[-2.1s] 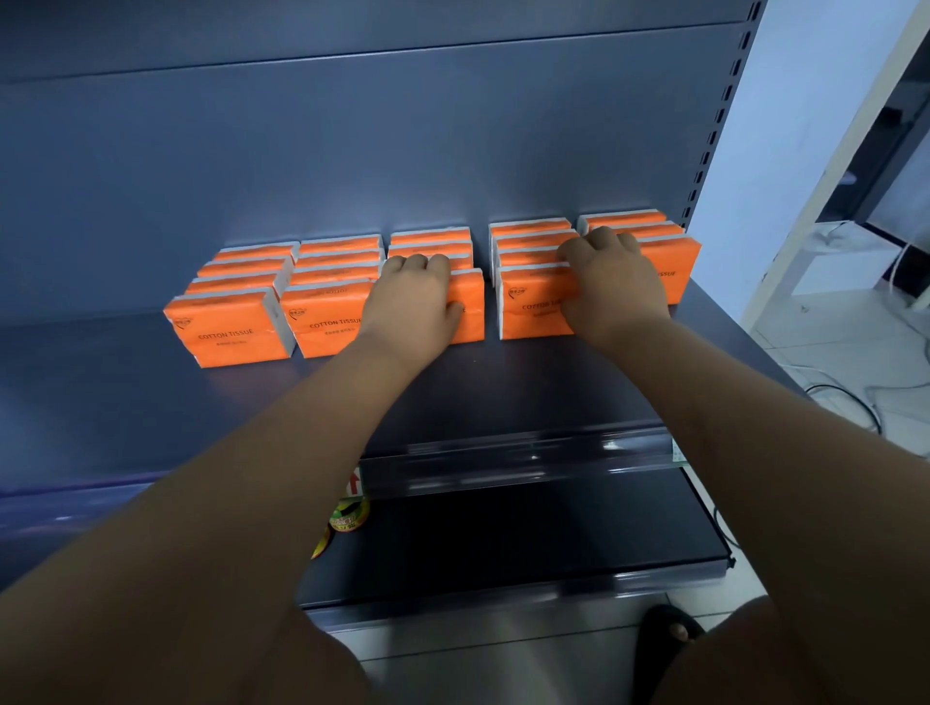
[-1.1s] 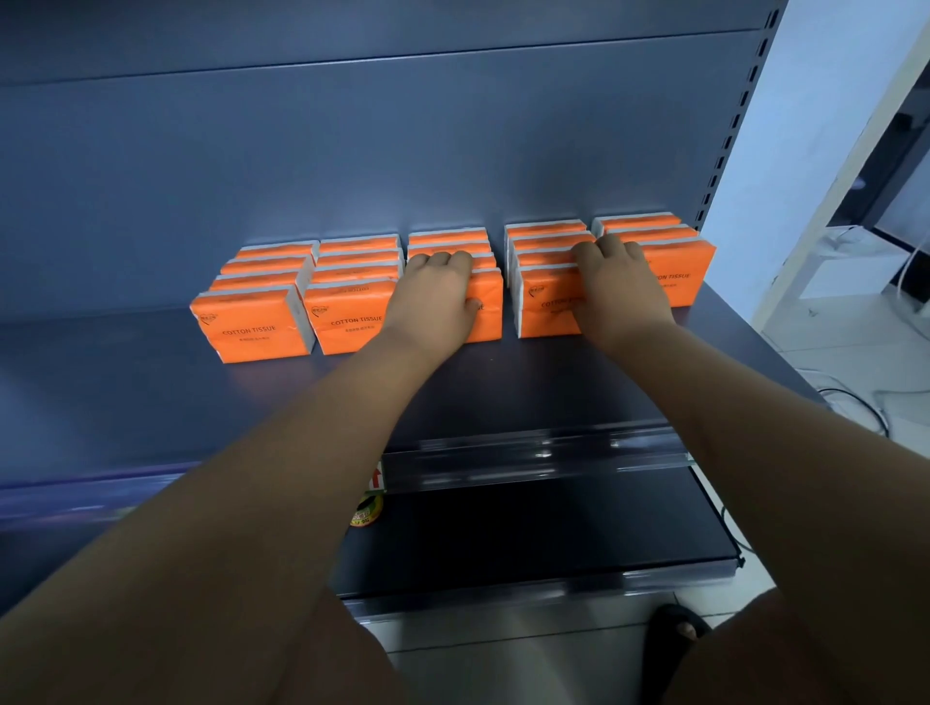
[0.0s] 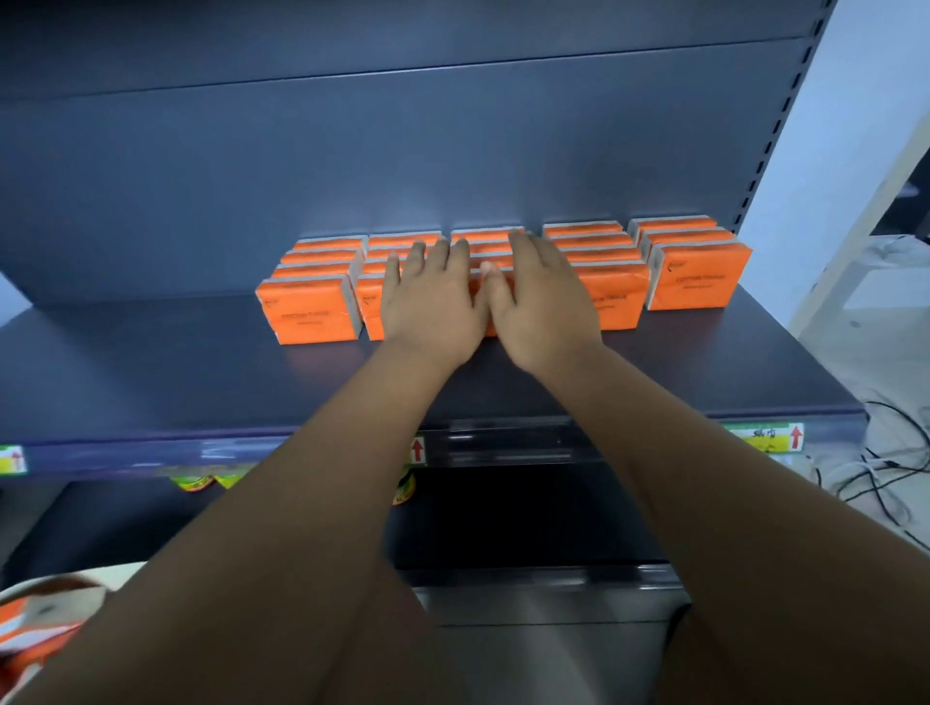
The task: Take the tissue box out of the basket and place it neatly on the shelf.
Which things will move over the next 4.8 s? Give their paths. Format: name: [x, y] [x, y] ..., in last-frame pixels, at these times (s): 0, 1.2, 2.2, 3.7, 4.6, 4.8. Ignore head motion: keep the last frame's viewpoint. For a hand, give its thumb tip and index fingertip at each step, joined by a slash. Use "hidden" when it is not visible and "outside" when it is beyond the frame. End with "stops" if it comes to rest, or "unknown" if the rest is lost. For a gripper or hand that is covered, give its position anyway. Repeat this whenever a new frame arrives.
orange tissue pack: hidden hidden outside [37, 665] [375, 371] [613, 284]
orange tissue pack: hidden hidden outside outside [295, 371] [432, 319]
left hand: [481, 274]/[454, 241] outside outside outside [255, 392]/[255, 351] [401, 339]/[392, 303]
right hand: [493, 265]/[517, 240] outside [82, 634]/[117, 604] [96, 621]/[134, 601] [465, 347]/[472, 317] [603, 302]/[623, 264]

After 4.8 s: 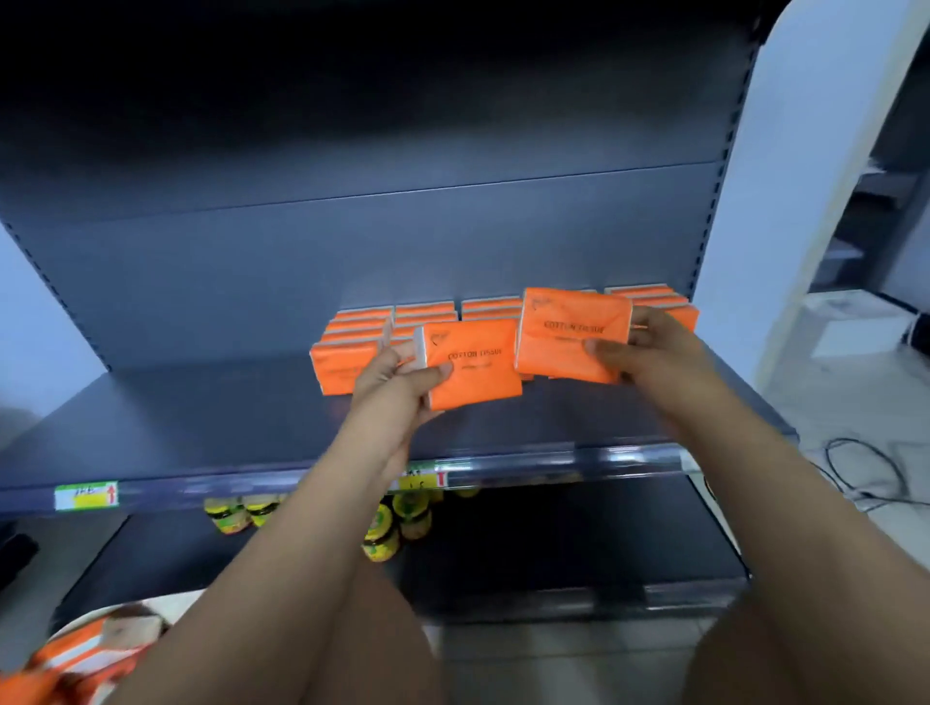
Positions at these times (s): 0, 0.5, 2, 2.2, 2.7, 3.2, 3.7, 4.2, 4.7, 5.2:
orange tissue pack: [574, 334] [667, 319] [677, 344] [677, 342] [678, 327] stops
orange tissue pack: [469, 363] [529, 355] [588, 402] [586, 402] [607, 378] [672, 377] [685, 365] [684, 360] stops
left hand: [449, 377]/[441, 353] [523, 358]/[516, 338] [591, 395]/[585, 367] [588, 393]/[580, 366] [609, 372]/[594, 350] [661, 377]/[664, 364] [671, 371]/[680, 354] [692, 381]/[703, 363] [632, 365]/[613, 343] [362, 477]/[309, 439]
right hand: [588, 349]/[600, 324] [683, 334]/[706, 318] [692, 353]/[702, 335] [695, 351]/[702, 337] [692, 371]/[694, 375] [737, 353]/[722, 362] [723, 350]/[715, 353] [712, 365]/[705, 354] [653, 358]/[655, 363] [398, 444]/[402, 383]

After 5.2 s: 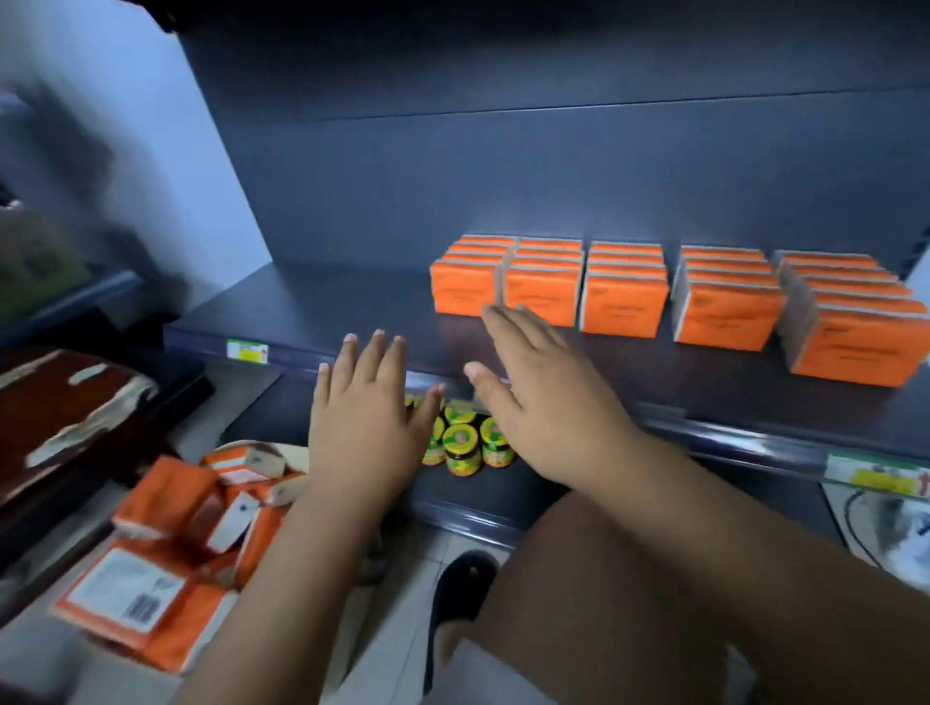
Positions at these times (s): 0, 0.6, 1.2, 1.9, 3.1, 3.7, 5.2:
orange tissue pack: hidden hidden [234, 547] [240, 540] [281, 380] [494, 267] [614, 334]
orange tissue pack: hidden [278, 531] [285, 528] [288, 513] [353, 403] [588, 276] [703, 304]
left hand: [437, 385]/[396, 342] [228, 545]/[196, 518] [267, 583]/[257, 588] [263, 577]/[258, 528] [273, 377]/[269, 365] [477, 272]/[478, 244] [598, 328]/[626, 293]
right hand: [475, 358]/[492, 302] [301, 532]/[313, 499] [285, 540]/[302, 526] [287, 538]/[295, 521] [383, 422]/[349, 372] [607, 266]/[608, 298] [707, 298]/[739, 270]

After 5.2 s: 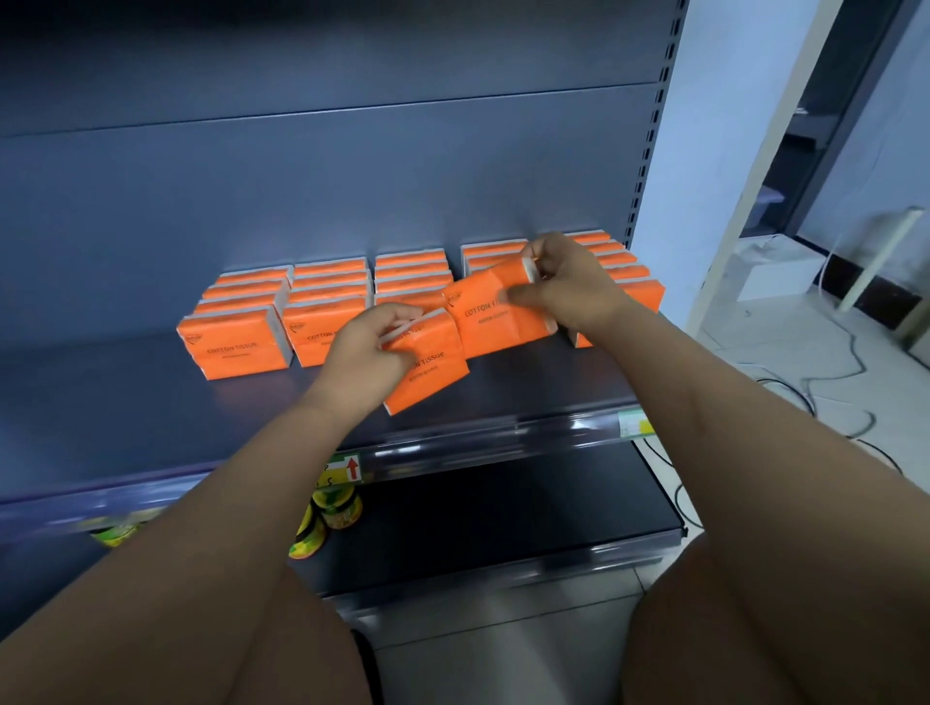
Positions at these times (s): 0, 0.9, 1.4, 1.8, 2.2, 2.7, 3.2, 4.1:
orange tissue pack: [423, 360] [428, 347] [423, 338] [424, 335] [406, 338] stops
orange tissue pack: [500, 307] [524, 321] [521, 323] [516, 328] [535, 321] stops
left hand: [408, 353]/[426, 311] [413, 346]/[427, 309] [412, 346]/[427, 311] [402, 339]/[412, 309] [407, 311]/[379, 298] [82, 456]/[4, 408] outside outside
right hand: [501, 300]/[523, 267] [558, 315]/[541, 288] [556, 318]/[532, 287] [533, 329]/[506, 294] [446, 316]/[450, 286] [127, 387]/[157, 346] outside outside

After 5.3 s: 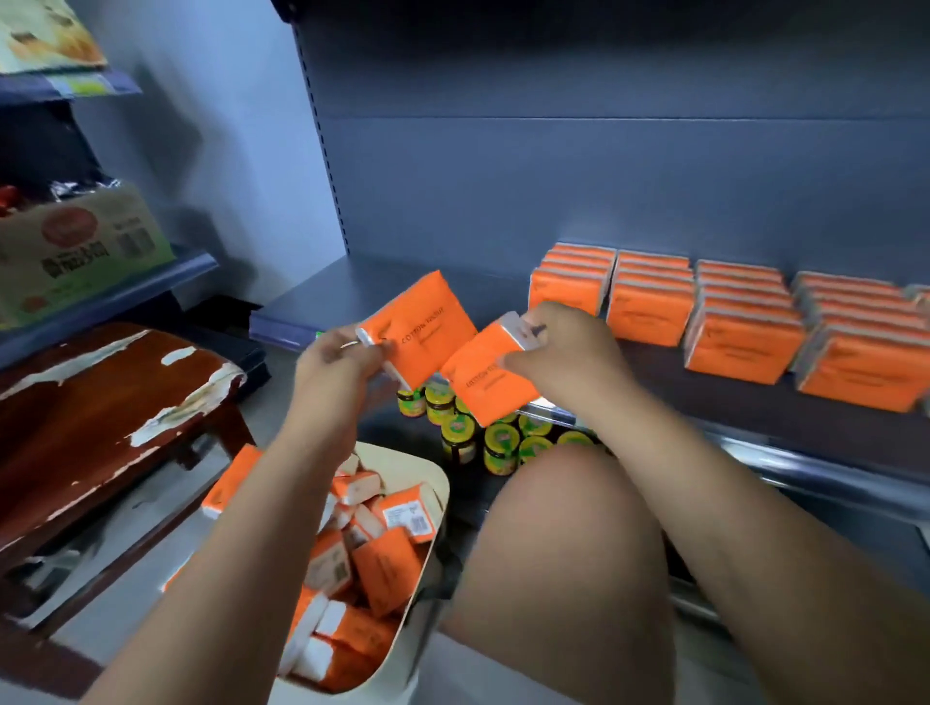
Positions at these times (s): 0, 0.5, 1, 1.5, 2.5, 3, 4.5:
orange tissue pack: [493, 369] [663, 347] [664, 318] [640, 322] stops
orange tissue pack: [418, 329] [569, 296] [555, 275] [560, 266] [579, 280] [566, 306] [561, 308]
left hand: [393, 349]/[383, 341] [537, 319]/[533, 297] [528, 290]/[525, 270] [536, 280]/[533, 262] [540, 287]/[548, 256] [533, 300]/[539, 280] [358, 418]/[334, 401]
right hand: [500, 361]/[523, 344] [691, 337]/[694, 303] [700, 314]/[705, 286] [673, 318]/[675, 297] [625, 316]/[616, 270] [578, 343]/[584, 308] [398, 344]/[411, 329]

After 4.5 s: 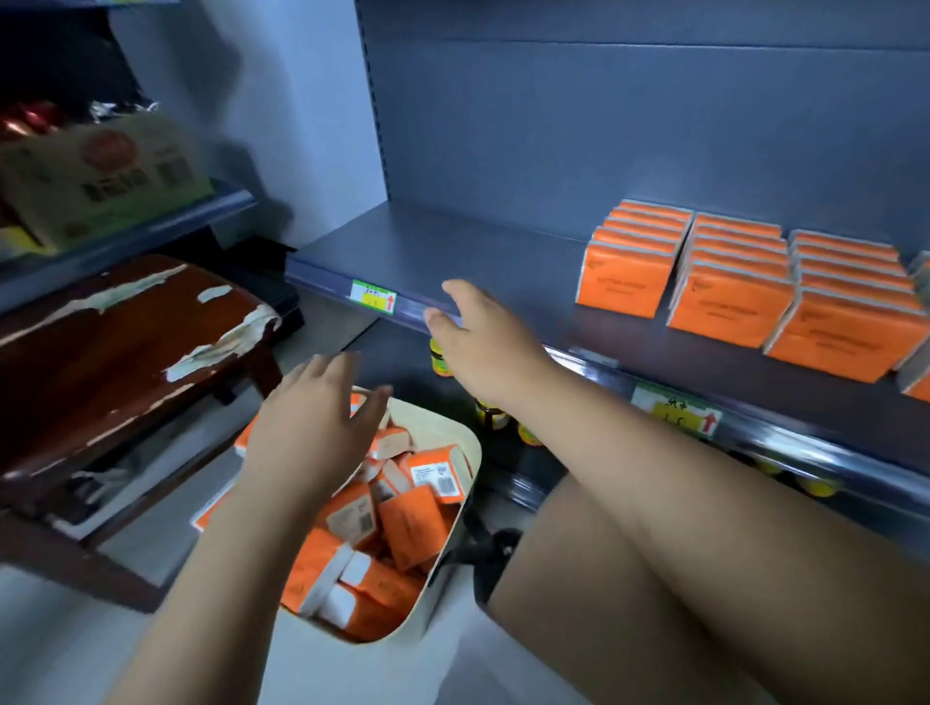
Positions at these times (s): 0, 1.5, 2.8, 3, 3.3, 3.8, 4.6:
orange tissue pack: [437, 474] [411, 456] [800, 304] outside outside outside outside
orange tissue pack: [414, 526] [399, 507] [671, 271] [825, 261] [926, 294] outside outside
left hand: [382, 386]/[356, 365] [433, 498]/[399, 483] [625, 292]/[625, 251] [773, 278]/[759, 242] [868, 304]/[859, 262] outside outside
right hand: [430, 308]/[444, 292] [428, 459]/[431, 441] [772, 368]/[803, 279] [925, 376]/outside outside outside outside

